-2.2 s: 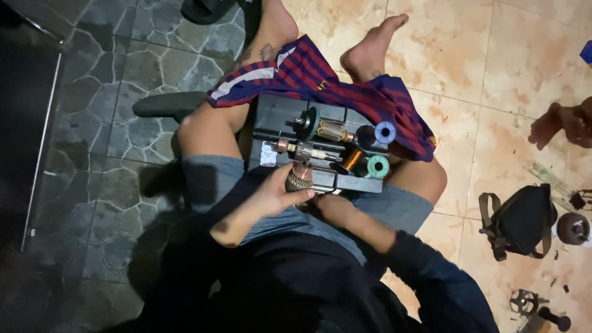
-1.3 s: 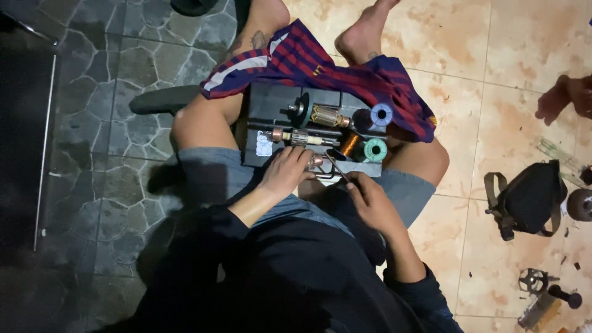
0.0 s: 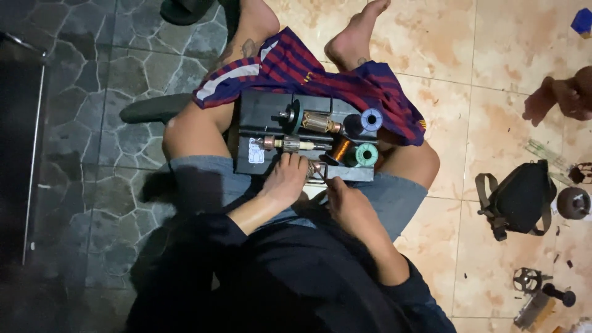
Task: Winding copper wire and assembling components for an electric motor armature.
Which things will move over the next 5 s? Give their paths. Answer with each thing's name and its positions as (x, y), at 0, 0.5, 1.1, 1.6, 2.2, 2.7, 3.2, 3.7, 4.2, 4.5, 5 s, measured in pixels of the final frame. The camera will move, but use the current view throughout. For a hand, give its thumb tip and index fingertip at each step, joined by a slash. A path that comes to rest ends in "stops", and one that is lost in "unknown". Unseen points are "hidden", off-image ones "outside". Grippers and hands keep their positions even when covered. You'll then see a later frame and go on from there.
right hand: (329, 194)/(329, 187) (330, 192)/(331, 188) (329, 188)/(328, 184) (325, 194)/(326, 190) (327, 198)/(327, 192) (322, 194)/(323, 187) (322, 194)/(325, 190) (322, 199)/(324, 191) (318, 200)/(322, 196) (318, 200)/(322, 196) (319, 195)/(323, 191)

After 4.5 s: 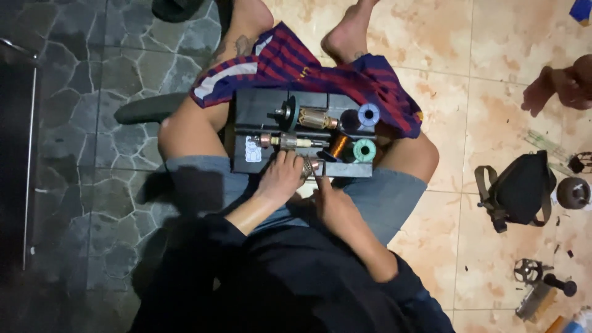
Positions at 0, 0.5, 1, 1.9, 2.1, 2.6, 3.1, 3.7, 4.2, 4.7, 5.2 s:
thin metal file: (314, 173) (312, 167) (319, 176) (335, 146) (331, 147) (342, 131) (372, 60) (374, 49) (386, 74) (396, 83) (404, 108)
red and blue striped jersey: (304, 75) (304, 75) (304, 75) (304, 75) (304, 75) (304, 75) (308, 76) (297, 61) (295, 62) (289, 66) (296, 69)
left hand: (304, 177)/(297, 167) (302, 178)/(297, 165) (301, 179)/(297, 167) (310, 174)/(310, 161) (309, 172)/(312, 162) (315, 184)/(318, 159) (253, 69)/(246, 43) (201, 51)/(200, 38) (191, 86)/(192, 80) (182, 92)/(184, 90) (227, 90)/(228, 81)
right hand: (316, 198)/(320, 193) (317, 193)/(321, 188) (321, 194)/(324, 188) (339, 161)/(344, 161) (335, 167)/(339, 165) (349, 146)/(356, 146) (372, 64)/(381, 67) (372, 60)/(379, 44) (381, 91)/(394, 88) (395, 92)/(396, 86) (412, 121)/(409, 114)

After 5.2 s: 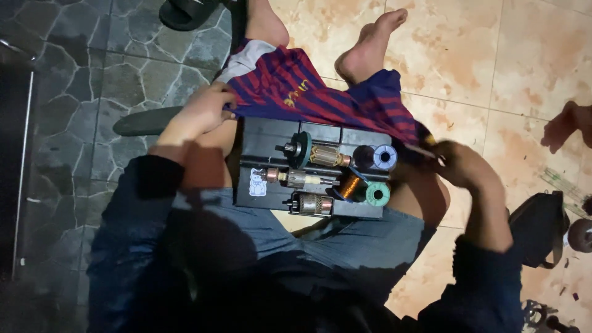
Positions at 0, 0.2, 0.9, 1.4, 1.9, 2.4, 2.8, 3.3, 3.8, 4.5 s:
thin metal file: (421, 151) (413, 166) (432, 161) (449, 156) (339, 239) (329, 217) (326, 213) (329, 220) (331, 220) (329, 212)
left hand: (234, 117)/(236, 107) (233, 126)/(234, 117) (228, 125)/(231, 119) (236, 132)/(240, 122) (311, 219)/(311, 194) (318, 217)/(312, 197) stops
right hand: (428, 167)/(425, 157) (415, 179)/(418, 167) (393, 178)/(393, 174) (430, 171)/(433, 166) (347, 248)/(346, 218) (334, 240)/(330, 223) (323, 232)/(324, 217) (327, 234)/(327, 222) (331, 238)/(329, 223) (331, 238)/(329, 220)

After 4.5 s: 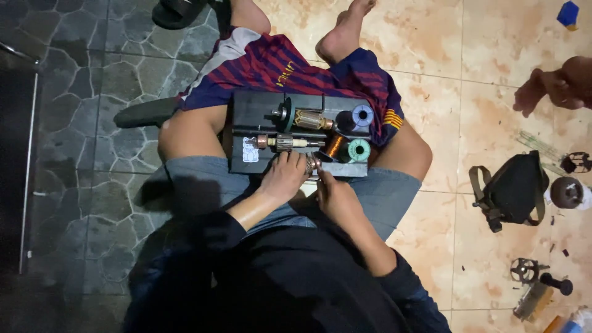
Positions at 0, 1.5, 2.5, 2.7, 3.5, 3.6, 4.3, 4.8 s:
short thick motor armature: (300, 166) (252, 116) (252, 112) (250, 111) (254, 116) stops
slim armature with cream shaft sleeve: (284, 142) (284, 142) (284, 142) (284, 142) (284, 145) (285, 145) (285, 145) (284, 156)
thin metal file: (316, 167) (317, 171) (351, 143) (346, 146) (276, 162) (275, 161) (279, 158) hidden
left hand: (305, 177)/(302, 158) (264, 122)/(248, 110) (259, 124)/(246, 104) (257, 123)/(247, 103) (258, 114)/(253, 104) (258, 114)/(253, 104) (262, 113)/(259, 107) (255, 109)/(252, 104)
right hand: (320, 190)/(317, 176) (324, 184)/(319, 173) (361, 162)/(350, 155) (356, 163)/(347, 156) (289, 162)/(283, 145) (288, 162)/(282, 142) (295, 153)/(283, 136) (295, 169)/(283, 146)

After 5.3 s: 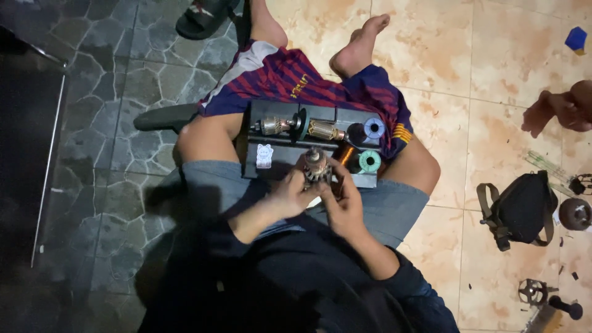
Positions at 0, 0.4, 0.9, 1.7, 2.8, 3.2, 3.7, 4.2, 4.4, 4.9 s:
slim armature with cream shaft sleeve: (314, 171) (310, 178) (316, 196) (313, 203) (316, 199) (313, 195) stops
left hand: (324, 183)/(323, 170) (322, 183)/(322, 173) (335, 207)/(332, 189) (329, 220)/(331, 213) (332, 212)/(327, 214) (330, 199)/(324, 198) (329, 207)/(325, 198) (334, 207)/(330, 205) (333, 207)/(327, 209) (332, 206)/(328, 210)
right hand: (324, 184)/(330, 159) (368, 185)/(354, 175) (344, 183)/(339, 183) (347, 183)/(346, 187) (343, 189)/(346, 191) (338, 186)/(341, 193) (343, 184)/(347, 190) (345, 183)/(346, 186) (346, 182)/(346, 183) (339, 185)/(345, 192)

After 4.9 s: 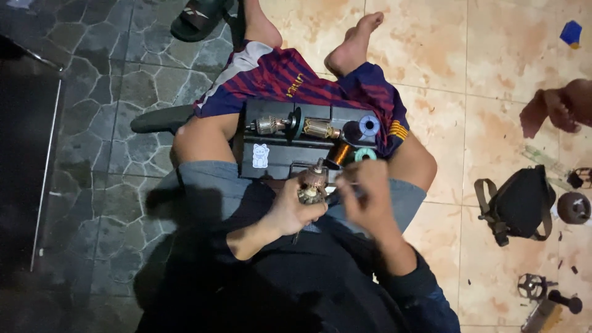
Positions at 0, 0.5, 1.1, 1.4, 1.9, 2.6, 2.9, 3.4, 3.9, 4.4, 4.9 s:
slim armature with cream shaft sleeve: (311, 191) (313, 195) (313, 195) (315, 198) (293, 175) (287, 158) stops
thin metal file: (330, 182) (319, 188) (334, 184) (330, 187) (328, 177) (326, 166) (324, 159) (318, 158) stops
left hand: (327, 204)/(323, 207) (326, 208)/(327, 204) (329, 208)/(325, 209) (331, 209)/(327, 213) (307, 190)/(297, 176) (303, 176)/(292, 152) (301, 169)/(292, 145) (303, 168)/(290, 152) (299, 168)/(293, 146) stops
right hand: (333, 183)/(339, 190) (338, 182)/(344, 192) (337, 187)/(337, 188) (340, 185)/(342, 190) (389, 164)/(378, 168) (332, 183)/(330, 168) (331, 179)/(330, 165) (325, 181)/(321, 164) (321, 185)/(319, 168) (317, 179)/(315, 170) (317, 180)/(316, 169)

